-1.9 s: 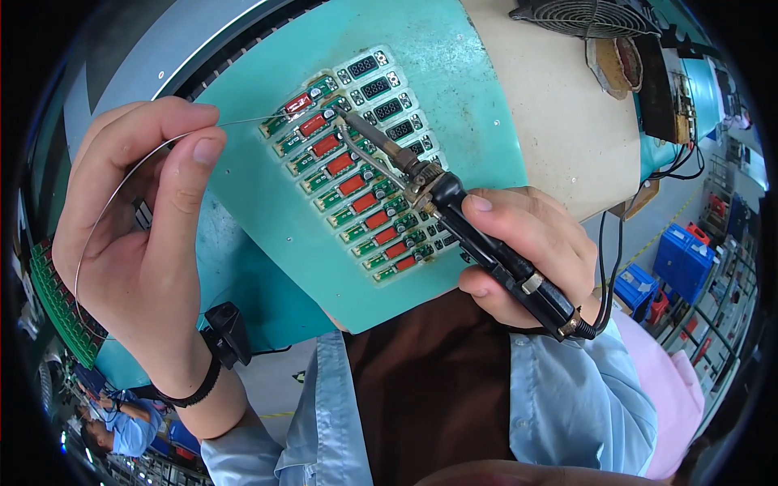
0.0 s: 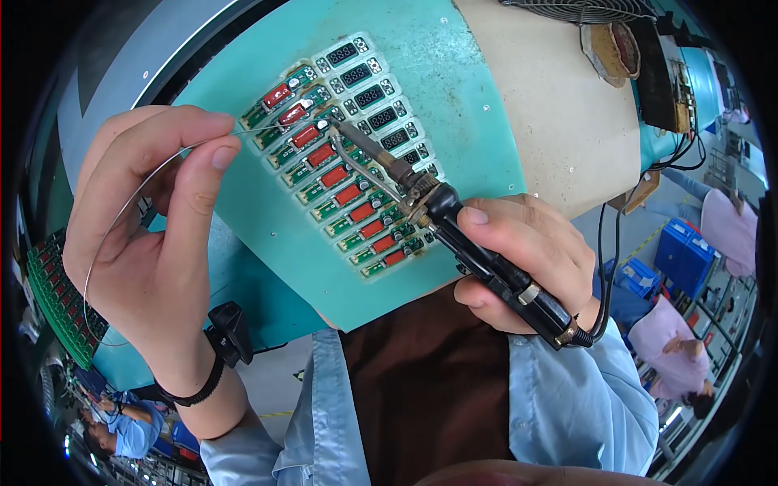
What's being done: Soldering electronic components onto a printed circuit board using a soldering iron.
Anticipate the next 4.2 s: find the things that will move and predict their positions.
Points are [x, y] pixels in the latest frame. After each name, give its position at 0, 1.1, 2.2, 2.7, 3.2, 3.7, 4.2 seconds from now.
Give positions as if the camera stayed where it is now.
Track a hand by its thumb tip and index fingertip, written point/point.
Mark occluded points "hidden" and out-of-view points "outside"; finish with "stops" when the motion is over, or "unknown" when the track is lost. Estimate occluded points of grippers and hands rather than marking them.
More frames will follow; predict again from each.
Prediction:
black-handled soldering iron: [447, 211] [458, 227] [468, 247] [462, 246] [466, 248] [475, 262] [473, 261]
thin silver solder wire: [126, 204] [134, 229] [152, 254] [162, 249] [167, 255] [173, 262] [186, 262]
left hand: [212, 148]/[206, 126] [222, 164]/[221, 140] [234, 183]/[228, 165] [256, 177]/[252, 160] unknown
right hand: [451, 296]/[467, 211] [460, 313]/[483, 228] [468, 326]/[490, 252] [464, 322]/[486, 248] [466, 314]/[484, 255] [470, 328]/[491, 274] [472, 337]/[493, 262]

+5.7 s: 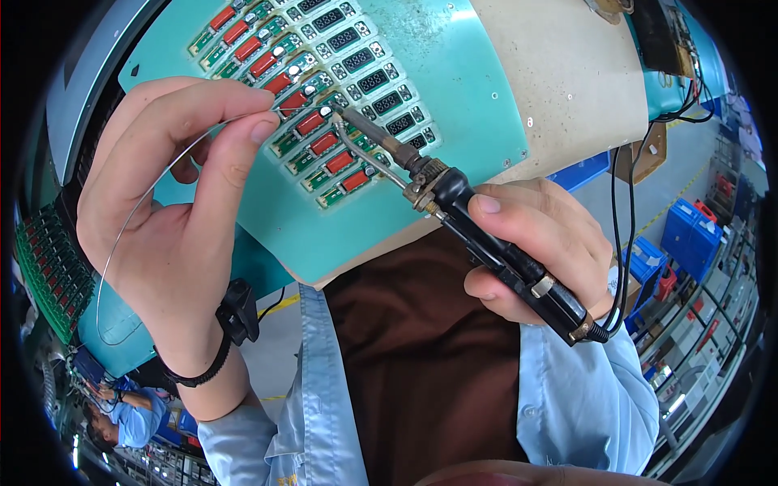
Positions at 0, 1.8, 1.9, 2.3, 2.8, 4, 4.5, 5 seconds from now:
black-handled soldering iron: hidden [459, 209] [460, 208] [461, 205] [472, 211] [463, 215] [484, 218] [476, 226]
thin silver solder wire: [142, 198] [149, 215] [148, 217] [142, 215] [150, 222] [158, 215] [153, 222] [173, 235]
left hand: [248, 120]/[248, 102] [264, 124]/[264, 107] [265, 124]/[266, 107] [264, 114]/[266, 96] [259, 130]/[260, 111] [273, 120]/[274, 102] [260, 127]/[263, 110] [270, 137]/[276, 120]

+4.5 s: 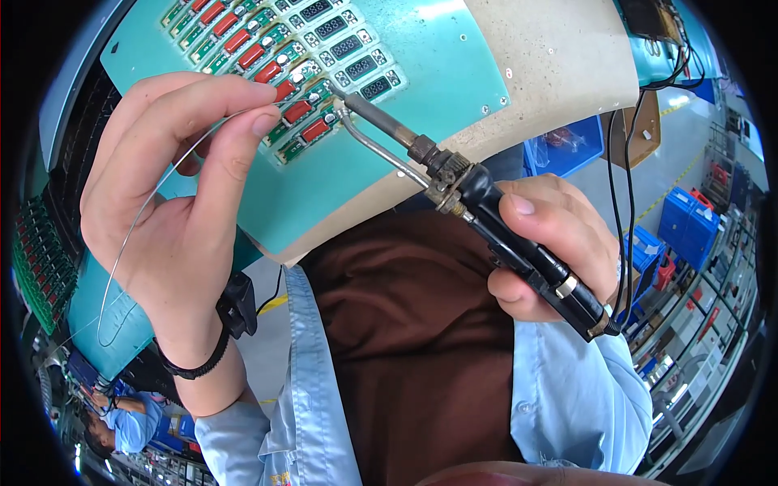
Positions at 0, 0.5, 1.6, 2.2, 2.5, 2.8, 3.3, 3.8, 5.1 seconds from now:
black-handled soldering iron: [478, 192] [476, 208] [486, 157] [474, 192] [507, 172] [545, 141] [605, 59] [618, 28] outside
thin silver solder wire: [141, 208] [161, 221] [157, 206] [83, 208] [49, 191] [94, 363] [78, 304] [101, 332] hidden
green soldering jig with orange hinged lid: [295, 67] [295, 67] [295, 67] [295, 67] [295, 67] [295, 67] [295, 67] [295, 67] [288, 45]
left hand: [247, 112]/[249, 93] [257, 122]/[262, 103] [271, 101]/[274, 79] [161, 129]/[159, 106] [58, 214]/[41, 195] unknown
right hand: [475, 302]/[512, 194] [471, 288]/[494, 201] [474, 268]/[495, 188] [482, 284]/[509, 197] [498, 257]/[531, 172] [521, 247]/[558, 143] [610, 169]/[610, 91] [607, 134]/[613, 80] [444, 13]/outside

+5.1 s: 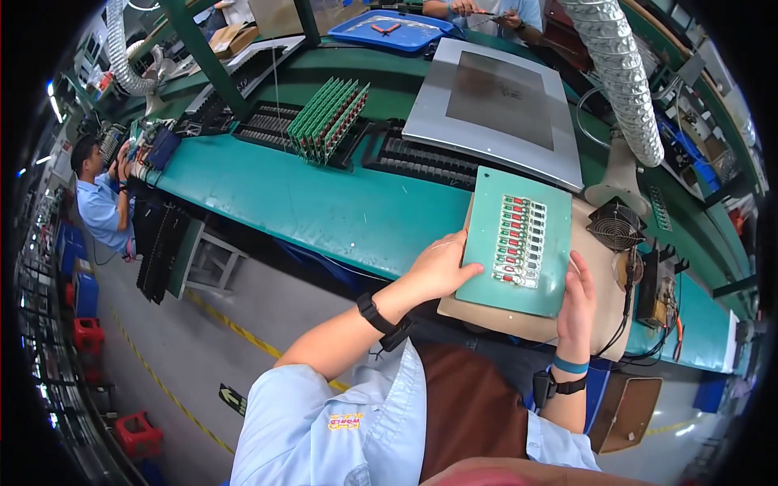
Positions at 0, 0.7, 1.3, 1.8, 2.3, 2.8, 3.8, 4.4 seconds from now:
thin silver solder wire: hidden [419, 281] [416, 317] hidden hidden hidden [435, 222] [431, 226]
green soldering jig with orange hinged lid: [517, 243] [550, 235] [518, 249] [501, 241] [499, 224] [492, 222] [510, 225] [496, 222]
green circuit board panel with red capacitors: [519, 242] hidden hidden hidden hidden hidden [511, 223] [499, 221]
left hand: [476, 266]/[473, 230] [470, 262]/[493, 232] [465, 282]/[501, 273] [425, 249]/[423, 231] [437, 264]/[446, 245] [443, 268]/[443, 254] [482, 188]/[489, 177] [487, 183]/[492, 174]
right hand: [571, 274]/[572, 254] [616, 302]/[616, 264] [580, 299]/[571, 266] [553, 277]/[545, 254] [520, 279]/[530, 270] [512, 286]/[515, 278] [553, 265]/[562, 239] [516, 270]/[512, 247]

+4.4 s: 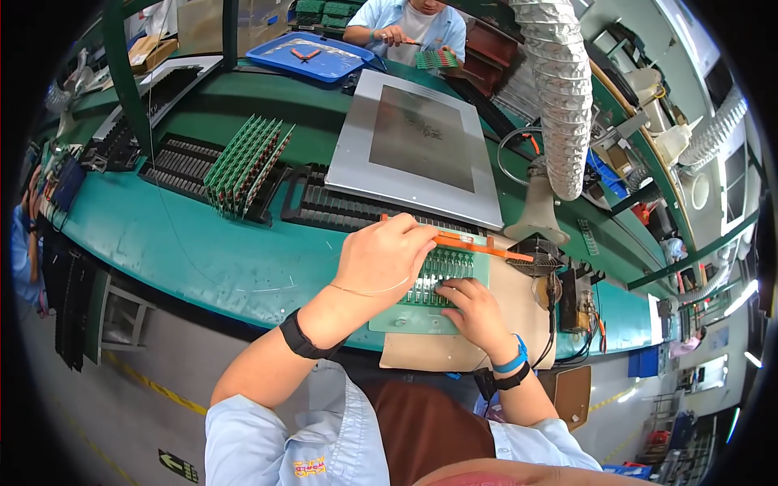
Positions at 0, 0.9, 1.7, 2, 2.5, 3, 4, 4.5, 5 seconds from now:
thin silver solder wire: [371, 292] [363, 284] hidden hidden hidden hidden hidden [146, 207] [190, 254]
green soldering jig with orange hinged lid: [432, 277] [435, 280] [416, 265] [435, 269] stops
green circuit board panel with red capacitors: [435, 277] [441, 260] [502, 302] [500, 276] [396, 161] [353, 138] [428, 143] stops
green circuit board panel with red capacitors: [229, 152] [229, 152] [229, 152] [229, 152] [229, 152] [229, 152] [229, 152] [211, 145] [204, 124]
left hand: [426, 244]/[431, 234] [424, 237]/[428, 227] [394, 169]/[392, 151] [430, 259]/[433, 248] [361, 170]/[360, 177] [344, 143]/[324, 139] [188, 172]/[180, 166] [188, 163]/[182, 163] [167, 154]/[164, 151]
right hand: [446, 313]/[441, 292] [468, 277]/[464, 259] [510, 324]/[508, 309] [507, 304]/[501, 283] [498, 309]/[486, 289] [508, 333]/[505, 317] [495, 335]/[496, 318] stops

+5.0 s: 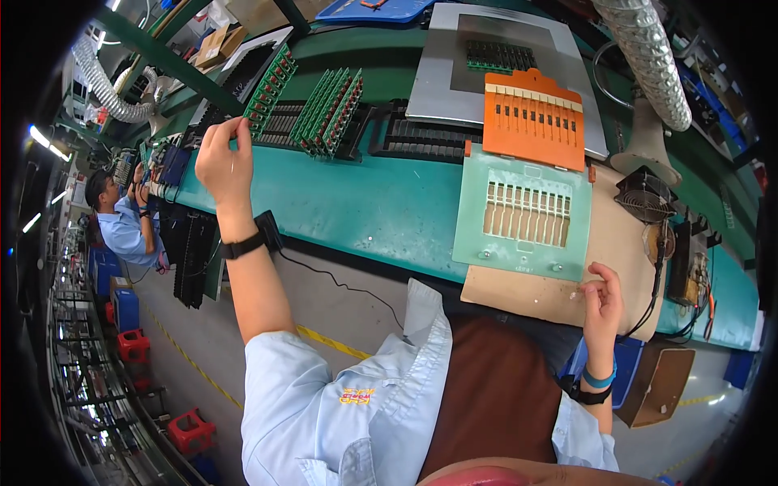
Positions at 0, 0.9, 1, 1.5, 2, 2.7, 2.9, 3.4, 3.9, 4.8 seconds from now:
thin silver solder wire: [281, 194] [419, 302] [421, 294] [414, 261] [419, 257] [417, 261] [414, 262] [404, 260] [389, 262] [381, 268]
green circuit board panel with red capacitors: [270, 90] [541, 239] [542, 229] [529, 209] [525, 210] stops
left hand: [245, 121]/[243, 119] [496, 267]/[509, 268] [498, 261]/[509, 256] [477, 232]/[481, 215] [477, 230]/[481, 208] [473, 234]/[485, 193] [469, 238]/[483, 196] [461, 236]/[474, 199] [447, 231]/[456, 195] [440, 233]/[447, 199]
right hand: [589, 286]/[593, 266] [597, 256]/[583, 269] [594, 255]/[584, 266] [572, 235]/[562, 243] [569, 236]/[558, 246] [570, 235]/[573, 235] [572, 227]/[576, 223] [570, 217]/[571, 214] [561, 216]/[562, 213] [546, 212]/[545, 209]

